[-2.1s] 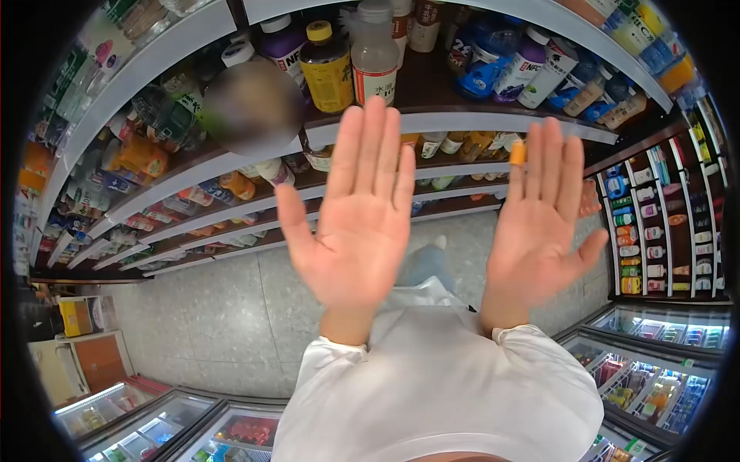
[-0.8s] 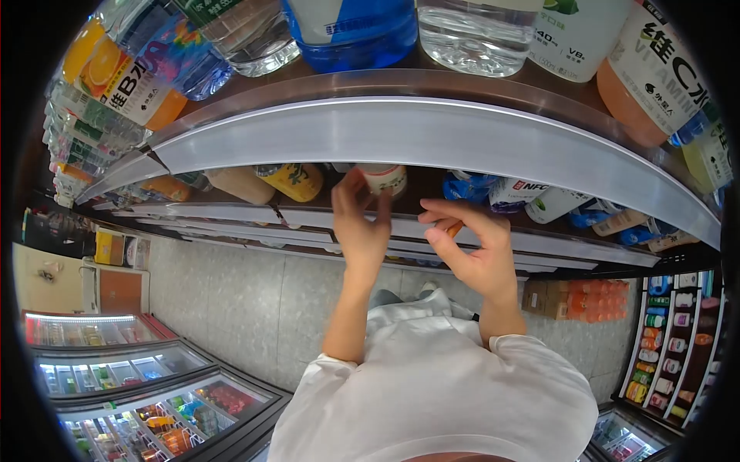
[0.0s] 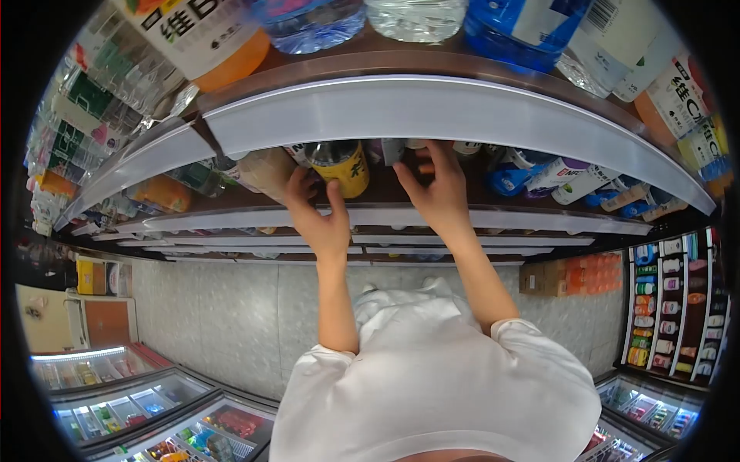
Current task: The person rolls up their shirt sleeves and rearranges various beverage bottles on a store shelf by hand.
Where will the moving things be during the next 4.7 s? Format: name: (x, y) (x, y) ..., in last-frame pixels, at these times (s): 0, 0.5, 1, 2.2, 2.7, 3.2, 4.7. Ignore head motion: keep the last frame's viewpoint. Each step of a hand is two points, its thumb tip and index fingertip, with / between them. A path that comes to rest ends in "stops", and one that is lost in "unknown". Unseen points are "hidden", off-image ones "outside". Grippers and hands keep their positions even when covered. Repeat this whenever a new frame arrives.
yellow-label dark tea bottle: (341, 166) (344, 161) (389, 155) (437, 151) stops
pale drink bottle with red and white label: (399, 150) (393, 145) (482, 164) stops
left hand: (326, 181)/(298, 171) (362, 186)/(324, 162) (403, 180)/(367, 150) (347, 266)/(341, 263) (318, 282)/(314, 276) (331, 280)/(327, 270) (299, 268)/(290, 264)
right hand: (397, 168)/(415, 137) (376, 154)/(411, 129) (466, 176)/(504, 162) (289, 379)/(294, 377) (257, 420)/(255, 410) (305, 418)/(312, 412) outside

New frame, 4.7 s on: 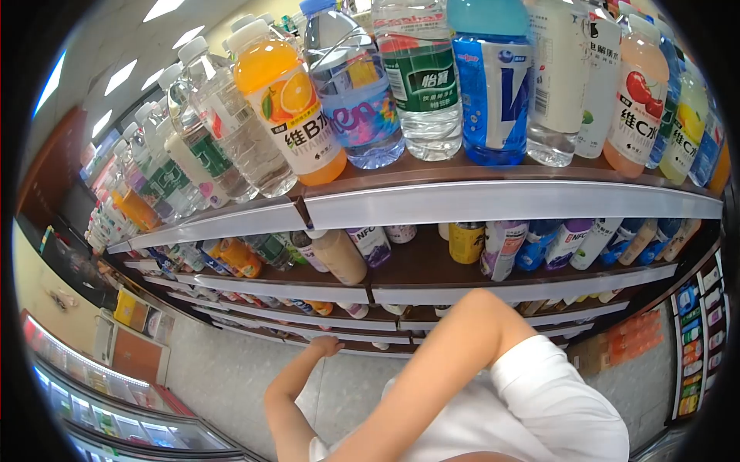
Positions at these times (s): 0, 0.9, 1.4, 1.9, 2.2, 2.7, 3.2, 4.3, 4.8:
left hand: (349, 346)/(340, 343) (539, 363)/(546, 350) (599, 414)/(586, 414) outside outside outside outside outside outside
right hand: outside (400, 381)/(398, 382) (424, 372)/(425, 374) (436, 364)/(438, 367) (445, 363)/(445, 365) (443, 352)/(443, 353) (437, 347)/(438, 348) (423, 355)/(427, 354) (419, 356)/(423, 355)

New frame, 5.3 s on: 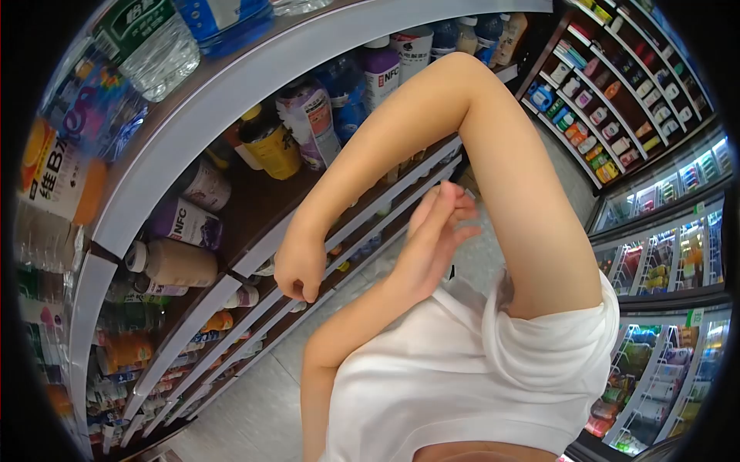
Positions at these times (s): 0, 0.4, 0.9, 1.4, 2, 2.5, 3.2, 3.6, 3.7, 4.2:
large purple NFC juice bottle: (186, 223) (186, 223) (186, 223) (186, 223) (186, 223) (186, 223) (189, 220) (242, 183) (247, 179) (255, 183)
beige milk tea bottle: (175, 263) (175, 263) (175, 263) (175, 263) (175, 263) (175, 263) (175, 263) (173, 261) (174, 261) (208, 209)
left hand: (441, 192)/(475, 192) (437, 125)/(505, 137) (457, 153)/(485, 156) (463, 212)/(490, 219) (343, 287)/(344, 286) (208, 306)/(214, 301) (197, 309)/(195, 302) (206, 286)/(184, 285) (207, 282)/(183, 283) (233, 254)/(207, 242)
right hand: (312, 295)/(311, 293) (312, 317)/(305, 312) (304, 346)/(290, 339) (260, 337)/(242, 326) (176, 179)/(170, 152) (181, 168)/(175, 140) (165, 239)/(164, 188) (216, 194)/(221, 149) (223, 189)/(229, 144) (249, 279)/(242, 267)

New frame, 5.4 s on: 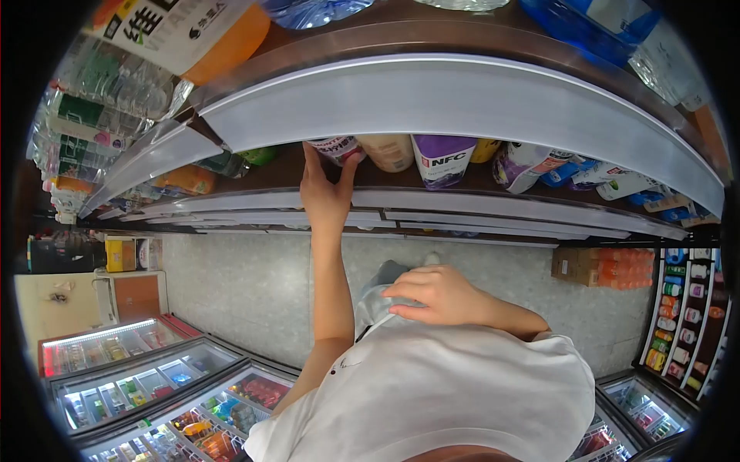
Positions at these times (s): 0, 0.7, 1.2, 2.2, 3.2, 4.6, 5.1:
brown Nescafe coffee bottle: hidden hidden (285, 146) (304, 153) stops
green tea bottle: (257, 155) (257, 155) (257, 155) (257, 155) (257, 155) (265, 125) (255, 129)
blue sports drink bottle: hidden hidden hidden (244, 139) (262, 145) (284, 137) (284, 137)
green-label water bottle: (224, 165) (224, 165) (224, 165) (224, 165) (214, 156) stops
left hand: (352, 154)/(318, 134) (309, 126)/(277, 114) (290, 156)/(276, 141) (220, 179)/(209, 174) (226, 175)/(209, 172) (227, 176)/(211, 172) (229, 172)/(207, 158)
right hand: (396, 311)/(388, 295) (408, 311)/(400, 295) (354, 305)/(351, 288) (245, 177)/(251, 151) (255, 155)/(270, 137) (256, 125)/(264, 108) (261, 182)/(263, 169)

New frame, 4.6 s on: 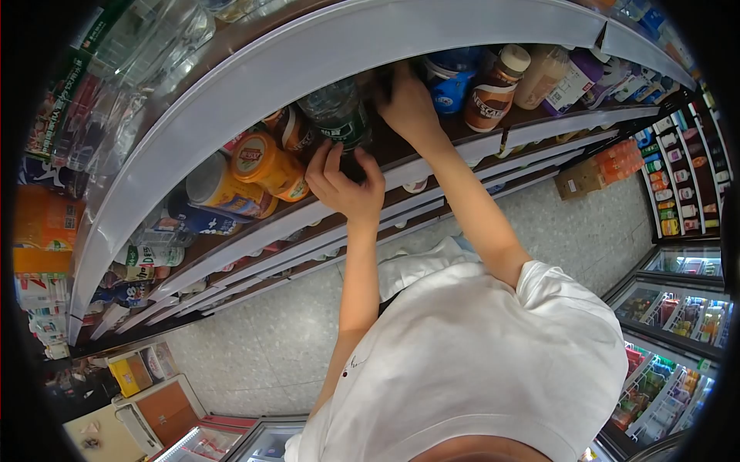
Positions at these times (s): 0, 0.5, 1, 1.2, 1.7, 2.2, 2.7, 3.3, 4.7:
green tea bottle: (387, 81) (410, 72) hidden hidden hidden hidden hidden hidden hidden
green-label water bottle: (338, 113) (344, 112) (399, 84) (401, 82) (396, 81) (396, 81) (396, 81) hidden hidden
orange jar with orange lid: (268, 166) (268, 166) (268, 166) (268, 166) (268, 165) (276, 165) (349, 125) (411, 103) (411, 103)
left hand: (356, 148)/(338, 142) (363, 140)/(323, 124) (396, 105)/(376, 94) (401, 110)/(389, 105) (304, 181)/(269, 187) (310, 180)/(261, 182) (372, 154)/(326, 135) (469, 174)/(456, 155) (643, 356)/(630, 362)
right hand: (374, 83)/(385, 61) (429, 136)/(429, 120) (423, 139)/(421, 127) (423, 139)/(421, 127) (421, 138)/(418, 129) (419, 140)/(417, 132) (423, 143)/(421, 134) (506, 196)/(504, 188) (472, 301)/(470, 294)

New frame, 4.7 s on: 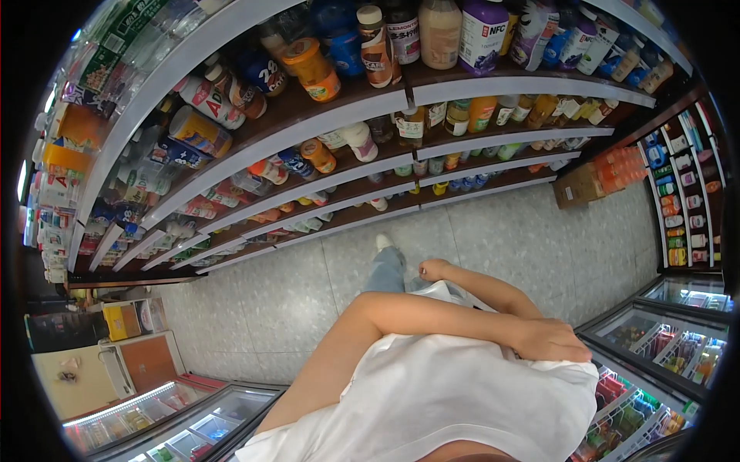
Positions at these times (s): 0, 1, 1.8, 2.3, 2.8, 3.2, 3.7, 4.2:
left hand: (584, 359)/(569, 368) (529, 426)/(551, 415) outside outside outside outside/(558, 460) outside (423, 376)/(445, 363)
right hand: (420, 279)/(421, 273) (462, 244)/(458, 234) (440, 284)/(436, 273) (437, 278)/(430, 266) (433, 278)/(422, 262) (425, 281)/(413, 269) (433, 272)/(424, 259) (426, 270)/(415, 259)

